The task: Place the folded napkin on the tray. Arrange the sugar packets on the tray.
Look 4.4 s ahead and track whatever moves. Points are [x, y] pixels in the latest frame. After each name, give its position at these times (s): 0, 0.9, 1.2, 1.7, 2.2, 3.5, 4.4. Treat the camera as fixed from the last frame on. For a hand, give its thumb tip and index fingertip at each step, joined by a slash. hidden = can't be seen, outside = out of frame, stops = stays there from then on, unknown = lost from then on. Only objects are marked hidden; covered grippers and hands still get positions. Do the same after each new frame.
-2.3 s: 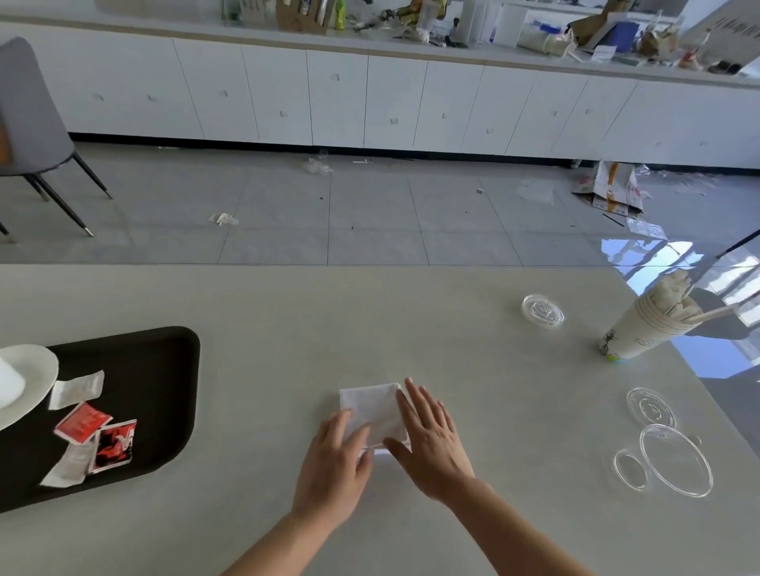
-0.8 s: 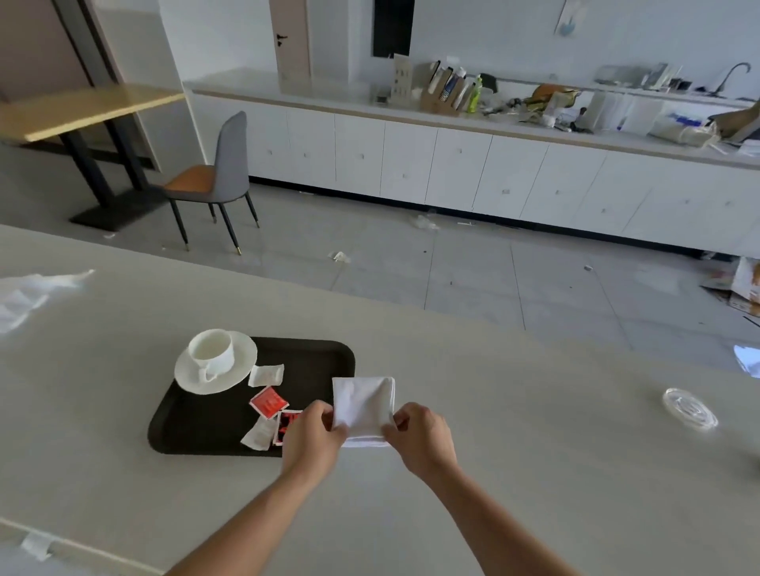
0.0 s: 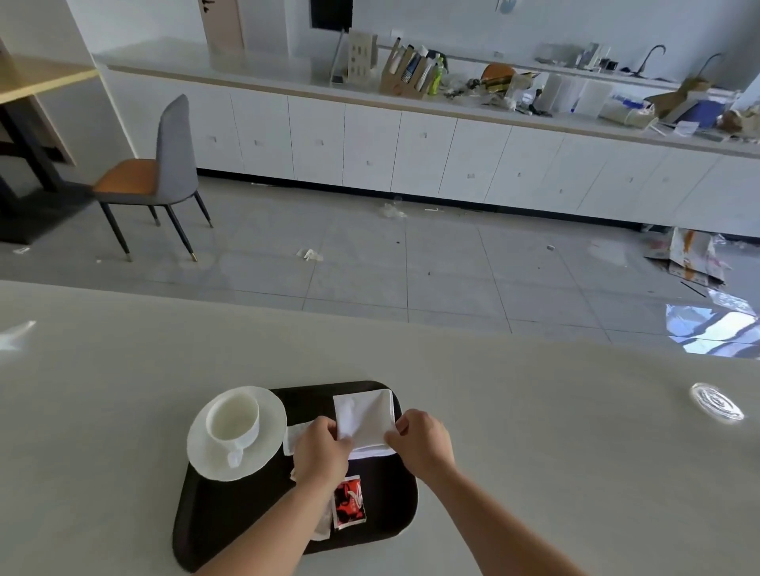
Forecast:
red sugar packet: [323, 475] [323, 475] [323, 475] [323, 475] [313, 476] [375, 482] hidden
red and black sugar packet: [348, 501] [348, 501] [348, 501] [348, 501] [351, 497] [379, 503] hidden
left hand: [345, 437]/[342, 434] [355, 461]/[355, 455] [353, 471]/[354, 461] [322, 472]/[323, 440] [304, 529]/[312, 492] [364, 472]/[373, 480] [332, 528]/[309, 504]
right hand: [391, 435]/[398, 436] [393, 444]/[391, 430] [391, 443]/[389, 432] [401, 451]/[386, 421] [346, 511]/[345, 503] [391, 491]/[391, 471] [302, 454]/[299, 428]

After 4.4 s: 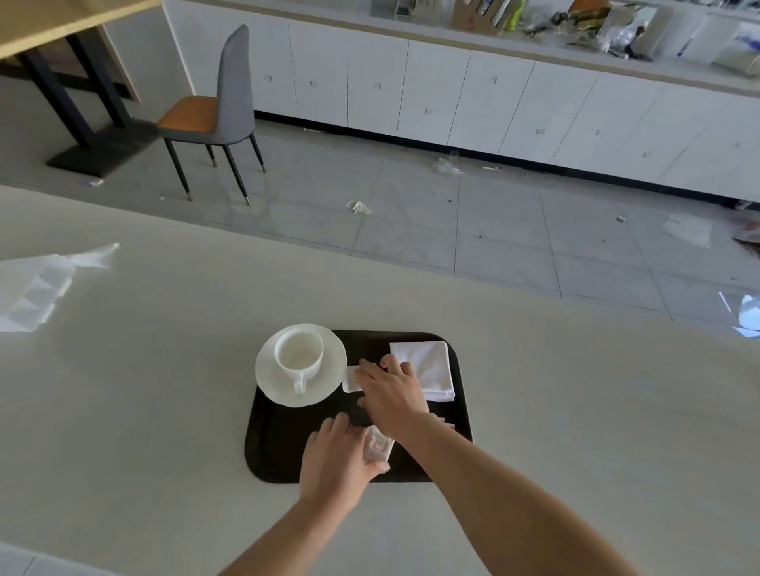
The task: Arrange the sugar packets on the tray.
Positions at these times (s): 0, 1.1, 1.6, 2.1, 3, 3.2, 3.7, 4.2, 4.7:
brown and white sugar packet: [378, 445] [355, 436] [371, 443] [380, 447] [376, 436] [376, 444] [381, 447] [385, 447] [392, 448]
brown and white sugar packet: [354, 379] [377, 410] [404, 436] [404, 436] [396, 440] [394, 437] [382, 444] [386, 445] [391, 446]
left hand: [389, 463]/[367, 439] [356, 464]/[358, 451] [369, 434]/[359, 417] [371, 447]/[382, 422] [373, 441]/[368, 438] [369, 442]/[368, 428] [370, 434]/[362, 417] [368, 433]/[368, 419] [383, 440]/[375, 422]
right hand: [360, 392]/[358, 369] [379, 429]/[389, 414] [414, 448]/[405, 459] [418, 441]/[411, 433] [397, 445]/[411, 447] [409, 449]/[412, 448] [397, 440]/[400, 441] [396, 440]/[397, 439] [418, 437]/[418, 438]

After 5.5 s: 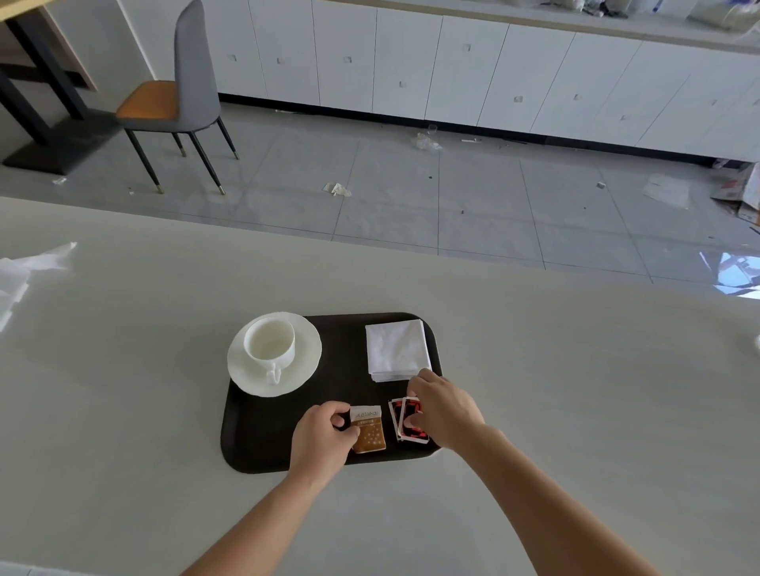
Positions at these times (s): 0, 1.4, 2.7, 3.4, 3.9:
red sugar packet: [414, 420] [406, 421] [401, 427] stops

